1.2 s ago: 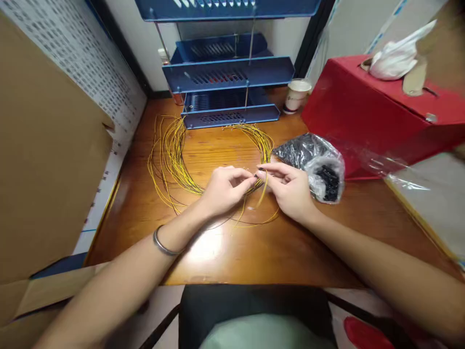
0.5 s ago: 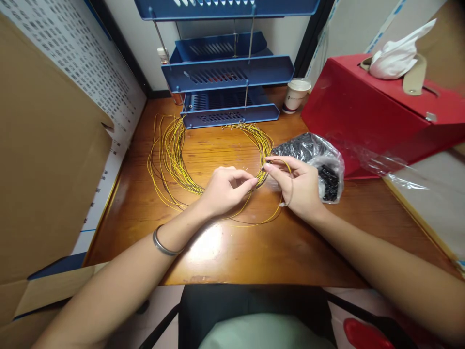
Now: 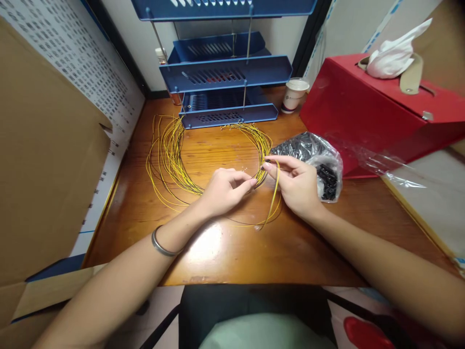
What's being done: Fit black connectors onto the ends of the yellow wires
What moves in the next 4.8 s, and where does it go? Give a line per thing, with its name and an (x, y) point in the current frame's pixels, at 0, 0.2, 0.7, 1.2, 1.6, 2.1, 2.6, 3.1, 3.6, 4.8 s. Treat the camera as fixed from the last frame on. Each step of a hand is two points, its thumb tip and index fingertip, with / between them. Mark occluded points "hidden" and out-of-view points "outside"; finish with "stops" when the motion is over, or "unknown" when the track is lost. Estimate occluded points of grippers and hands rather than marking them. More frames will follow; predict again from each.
yellow and black wire pair: (274, 197) (267, 199) (263, 199) (273, 199) (249, 204) (245, 200) (266, 194) (241, 203) (214, 194) (210, 191)
small black connector: (263, 167) (257, 174) (257, 174) (260, 169) (257, 173) (260, 168) (266, 162) (262, 166) (257, 172) (262, 167)
right hand: (263, 164)/(263, 159) (257, 173)/(255, 168) (256, 173)/(255, 168) (259, 169)/(259, 165) (256, 172)/(257, 168) (258, 170)/(259, 165) (264, 166)/(265, 160) (260, 170)/(261, 164) (256, 172)/(258, 167) (260, 168)/(262, 165)

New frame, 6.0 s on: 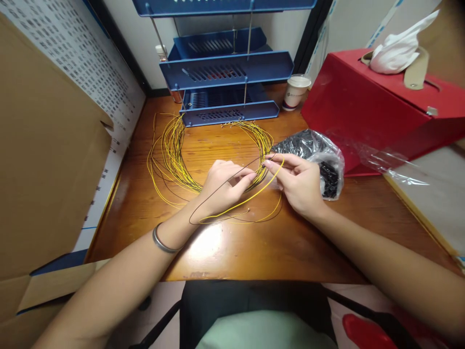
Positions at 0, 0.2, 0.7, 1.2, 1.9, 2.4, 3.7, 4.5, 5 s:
yellow and black wire pair: (222, 211) (214, 225) (190, 197) (183, 170) (182, 167) (179, 173) (186, 187) stops
small black connector: (265, 159) (257, 170) (260, 166) (261, 164) (262, 163) (257, 170) (257, 170) (263, 163) (262, 164)
right hand: (263, 164)/(264, 160) (257, 170)/(256, 166) (259, 168)/(258, 165) (261, 165)/(263, 165) (262, 164)/(263, 164) (257, 168)/(259, 168) (257, 168)/(260, 168) (261, 166)/(265, 165) (260, 166)/(264, 165)

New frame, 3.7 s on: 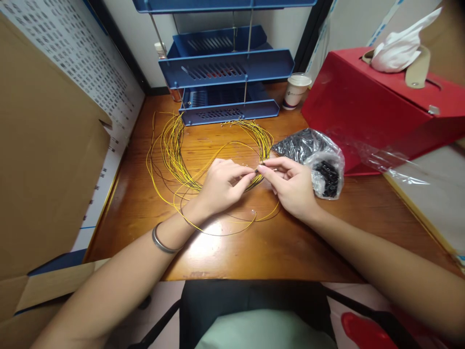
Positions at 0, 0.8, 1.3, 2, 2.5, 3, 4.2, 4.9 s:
small black connector: (257, 170) (264, 162) (263, 163) (268, 157) (263, 163) (258, 170) (258, 169) (265, 160)

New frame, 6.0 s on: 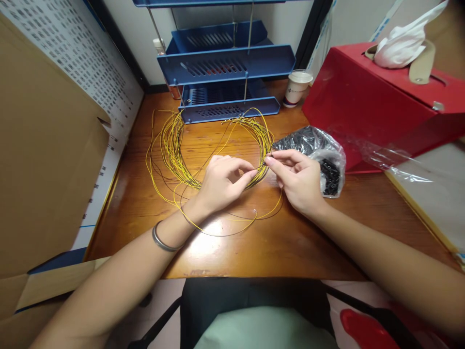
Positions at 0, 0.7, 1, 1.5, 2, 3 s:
yellow and black wire pair: (234, 215) (233, 215) (234, 215) (234, 215) (234, 215) (225, 212)
small black connector: (267, 156) (263, 162) (265, 159) (258, 168) (252, 179) (279, 169)
left hand: (257, 172)/(253, 175) (256, 172)/(254, 176) (256, 172)/(254, 176) (253, 165)/(252, 176) (251, 168)/(243, 180) (248, 163)/(242, 176)
right hand: (264, 160)/(269, 158) (259, 164)/(265, 163) (261, 162)/(267, 161) (254, 170)/(259, 168) (244, 187)/(250, 183) (322, 169)/(324, 161)

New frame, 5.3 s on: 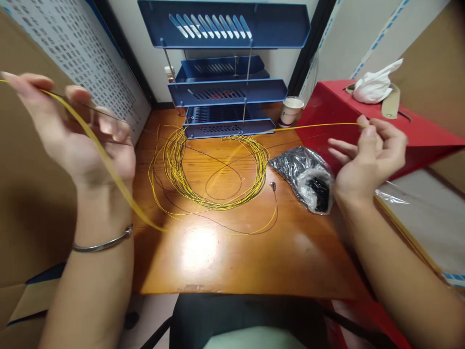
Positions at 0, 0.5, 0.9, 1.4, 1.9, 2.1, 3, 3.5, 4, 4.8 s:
yellow and black wire pair: (178, 225) (201, 210) (215, 210) (216, 207) (216, 206) (217, 205) hidden hidden hidden hidden
yellow and black wire pair: (222, 226) (222, 226) (222, 226) (222, 226) (222, 226) (222, 226) (222, 225) (229, 229) (232, 228) (227, 237)
small black connector: (273, 185) (273, 185) (273, 185) (273, 185) (273, 185) (273, 185) (273, 185) (272, 186) (273, 186) (261, 187)
right hand: (364, 135)/(367, 123) (354, 125)/(356, 117) (299, 110)/(299, 98) (250, 135)/(245, 132) (263, 159)/(259, 158) (270, 173)/(266, 172) (275, 196)/(280, 195) (276, 195)/(277, 196) (278, 191)/(278, 197) (263, 195)/(264, 200)

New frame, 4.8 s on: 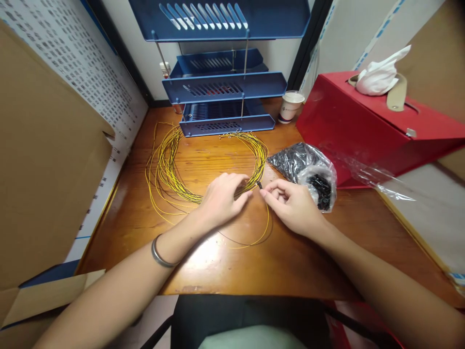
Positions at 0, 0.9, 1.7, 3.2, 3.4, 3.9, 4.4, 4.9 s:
yellow and black wire pair: (225, 237) (218, 243) (223, 235) (223, 237) (223, 235) (224, 231) (224, 228) (223, 226)
small black connector: (259, 185) (256, 186) (253, 183) (260, 189) (262, 186) (264, 188) (265, 188) (261, 195)
left hand: (250, 193)/(250, 182) (257, 190)/(256, 183) (258, 188)/(254, 182) (261, 192)/(265, 185) (259, 188)/(261, 185) (250, 177)/(251, 181) (257, 182)/(253, 182) (251, 172)/(251, 176)
right hand: (262, 193)/(263, 198) (256, 198)/(257, 200) (256, 196)/(258, 199) (257, 195)/(260, 192) (257, 195)/(263, 191) (261, 193)/(258, 187) (261, 194)/(262, 189) (256, 203)/(258, 194)

